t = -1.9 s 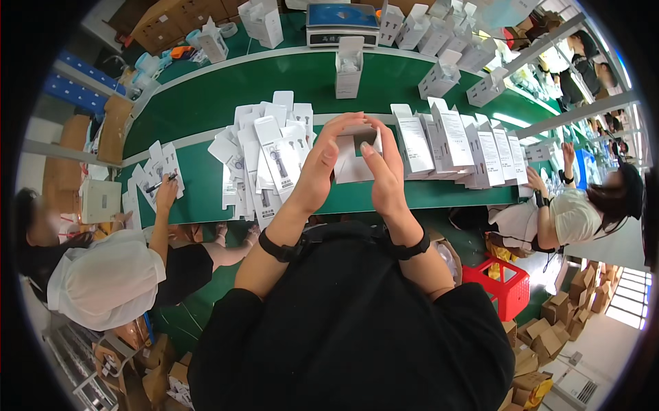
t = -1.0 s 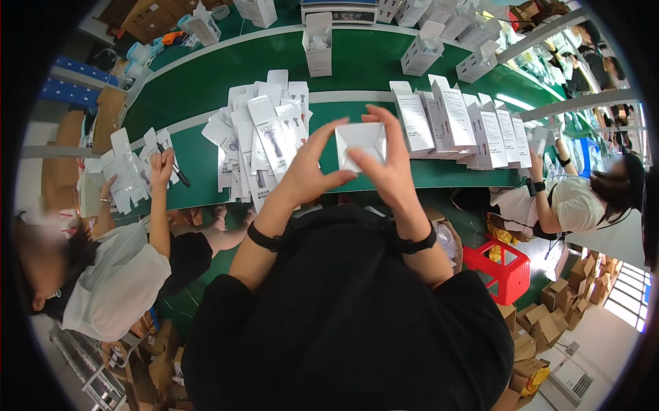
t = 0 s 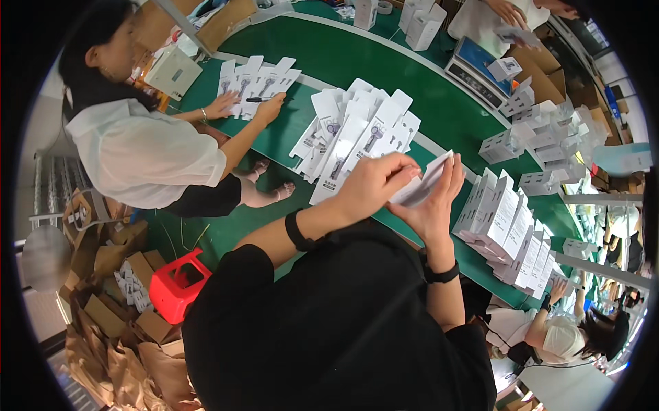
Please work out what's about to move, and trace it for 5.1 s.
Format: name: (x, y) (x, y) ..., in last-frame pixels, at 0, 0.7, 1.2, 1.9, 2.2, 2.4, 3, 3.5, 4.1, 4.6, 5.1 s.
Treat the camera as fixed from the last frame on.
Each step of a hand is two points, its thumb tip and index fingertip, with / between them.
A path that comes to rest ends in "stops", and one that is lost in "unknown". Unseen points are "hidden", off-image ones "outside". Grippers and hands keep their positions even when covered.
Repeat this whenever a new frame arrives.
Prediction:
white product box: (424, 180) (437, 194) (455, 201) (461, 206) (481, 189) (507, 213) (503, 218) stops
white product box: hidden (385, 137) (385, 137) (385, 137) (384, 141) (374, 149) (424, 185) (408, 190) (453, 194) (455, 219) (449, 213)
left hand: (410, 182)/(411, 174) (428, 197)/(442, 156) (451, 190)/(465, 171) (436, 213)/(452, 186) (386, 188)/(405, 156) (349, 194)/(368, 164) (394, 185)/(394, 180) (398, 184)/(418, 147) (459, 189)/(468, 172) (439, 211)/(459, 205) (435, 221)/(453, 190)
right hand: (392, 196)/(450, 156) (432, 206)/(464, 168) (464, 199)/(472, 177) (463, 207)/(477, 190) (456, 224)/(482, 207) (478, 239)/(500, 227) (391, 218)/(438, 184) (388, 223)/(437, 172) (472, 209)/(480, 187) (467, 221)/(474, 193) (448, 216)/(467, 197)

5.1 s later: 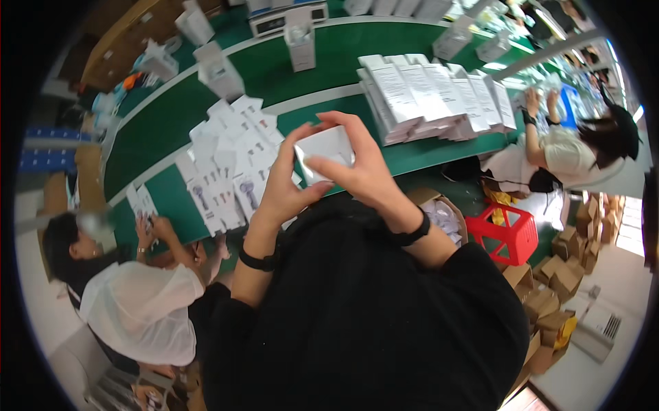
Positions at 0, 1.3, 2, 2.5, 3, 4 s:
white product box: (324, 154) (377, 109) stops
white product box: hidden (222, 201) (254, 182) (272, 174) (275, 153) (311, 160)
left hand: (319, 174)/(309, 133) (238, 239)/(230, 216) (239, 229)/(227, 207) (253, 212)/(255, 199) (276, 196)/(240, 146) (300, 167)/(290, 145)
right hand: (317, 162)/(320, 127) (342, 154)/(344, 136) (258, 218)/(225, 173) (282, 211)/(251, 163) (279, 183)/(271, 132) (309, 160)/(298, 133)

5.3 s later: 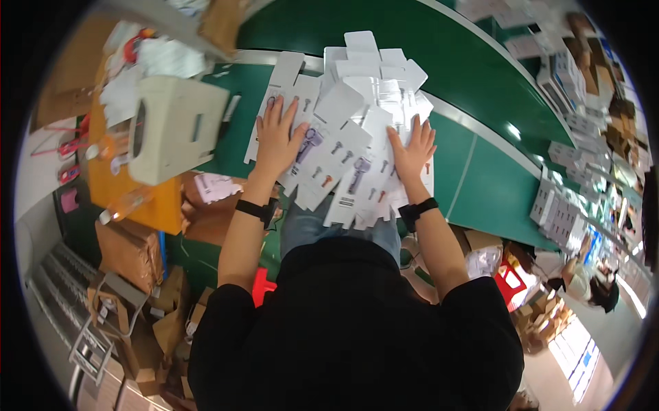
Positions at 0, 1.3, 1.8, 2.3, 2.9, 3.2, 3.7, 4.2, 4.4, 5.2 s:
white product box: hidden (455, 181) (459, 203) (458, 198) (454, 193) (437, 174) (533, 223) stops
white product box: hidden hidden hidden hidden hidden (295, 190) (277, 169) (373, 210) (461, 294) (513, 327)
left hand: (312, 134)/(297, 105) (428, 227)/(428, 209) (482, 231)/(482, 190) (495, 246)/(507, 216) (470, 234)/(490, 214) (422, 217)/(446, 187) (270, 167)/(278, 138) (317, 206)/(330, 190) (358, 225)/(371, 208) (450, 247)/(482, 208)
right hand: (390, 134)/(419, 120) (435, 231)/(500, 206) (458, 255)/(502, 212) (504, 254)/(519, 229) (482, 239)/(506, 217) (472, 243)/(501, 231) (498, 219)/(504, 217) (376, 223)/(383, 203) (374, 223)/(416, 184) (484, 246)/(507, 205)

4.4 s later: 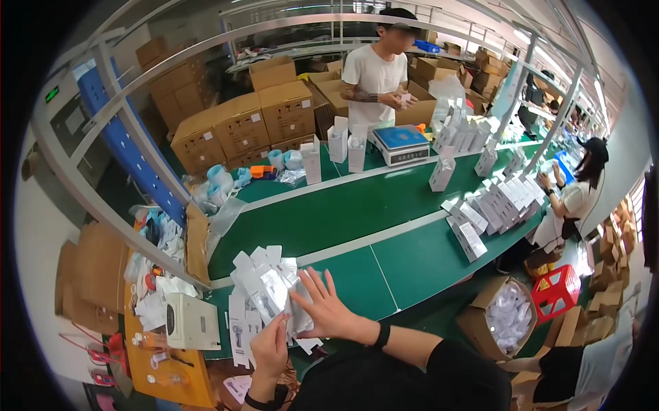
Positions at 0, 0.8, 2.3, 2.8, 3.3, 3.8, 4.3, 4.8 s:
white product box: (283, 303) (333, 296) (444, 242) (456, 240) stops
white product box: hidden hidden (247, 327) (243, 329) (266, 318) (307, 305) (333, 293) (341, 295)
left hand: (283, 329)/(281, 317) (328, 307)/(318, 275) (246, 365)/(243, 347) (250, 361)/(249, 345) (273, 340)/(268, 329) (288, 309)/(274, 286) (325, 289)/(321, 262) (337, 291)/(341, 274)
right hand: (301, 329)/(292, 292) (333, 288)/(337, 261) (426, 268)/(431, 261) (309, 343)/(306, 334) (287, 342)/(263, 307) (319, 324)/(317, 282) (350, 286)/(345, 264) (353, 287)/(345, 272)

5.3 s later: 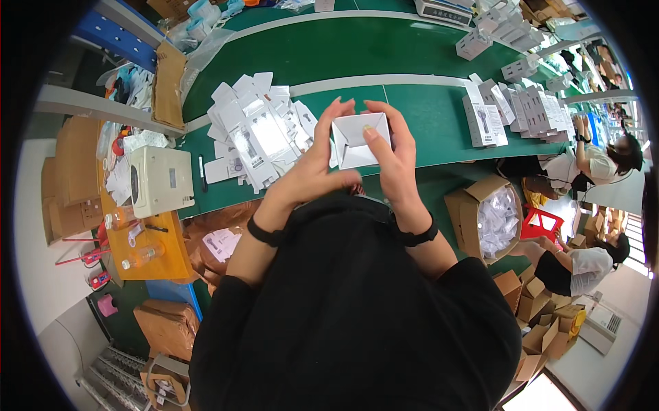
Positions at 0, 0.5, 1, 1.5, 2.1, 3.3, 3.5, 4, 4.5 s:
white product box: (360, 140) (451, 115) (466, 116) stops
white product box: hidden (267, 141) (271, 135) (297, 152) (354, 125) (440, 109) (438, 103) stops
white product box: hidden hidden hidden hidden hidden (254, 136) (258, 144) (298, 154) (325, 149)
left hand: (354, 155)/(355, 118) (281, 180)/(266, 147) (252, 190)/(252, 163) (264, 155)/(251, 127) (330, 127)/(330, 100) (272, 183)/(263, 154) (269, 190)/(266, 164) (272, 188)/(274, 161) (323, 152)/(317, 111)
right hand: (360, 138)/(368, 108) (446, 132)/(468, 121) (333, 177)/(334, 153) (297, 195)/(292, 123) (356, 128)/(354, 93) (441, 138)/(458, 126) (407, 148)/(416, 134) (299, 182)/(293, 117) (334, 132)/(329, 100)

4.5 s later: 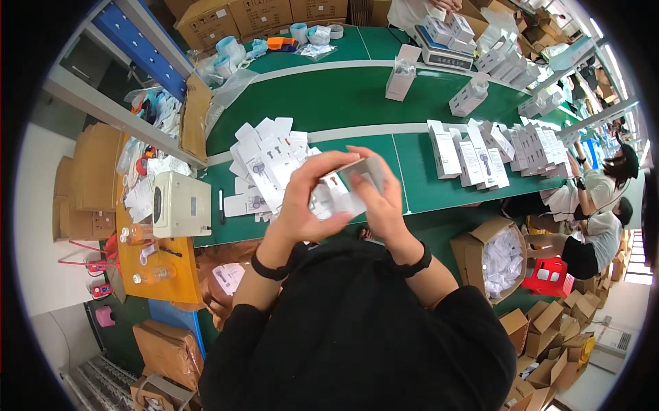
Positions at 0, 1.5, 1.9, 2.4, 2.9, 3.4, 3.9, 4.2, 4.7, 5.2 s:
white product box: (350, 189) (359, 193) (356, 195) (343, 179) (442, 156) (443, 162) stops
white product box: hidden hidden hidden hidden (275, 186) (300, 174) (293, 183) (315, 184) (342, 203) (336, 187)
left hand: (344, 194)/(342, 158) (357, 218)/(348, 166) (348, 205)/(343, 165) (331, 200)/(338, 170) (288, 223)/(280, 193) (276, 209)/(276, 183) (278, 198)/(279, 164) (313, 200)/(308, 158) (331, 202)/(341, 190) (328, 203)/(333, 177)
right hand: (355, 177)/(351, 149) (363, 194)/(367, 171) (367, 198)/(366, 171) (352, 196)/(366, 169) (440, 182)/(459, 170) (339, 204)/(341, 162) (299, 219)/(309, 162) (316, 183)/(327, 156) (348, 205)/(351, 182) (330, 195)/(344, 170)

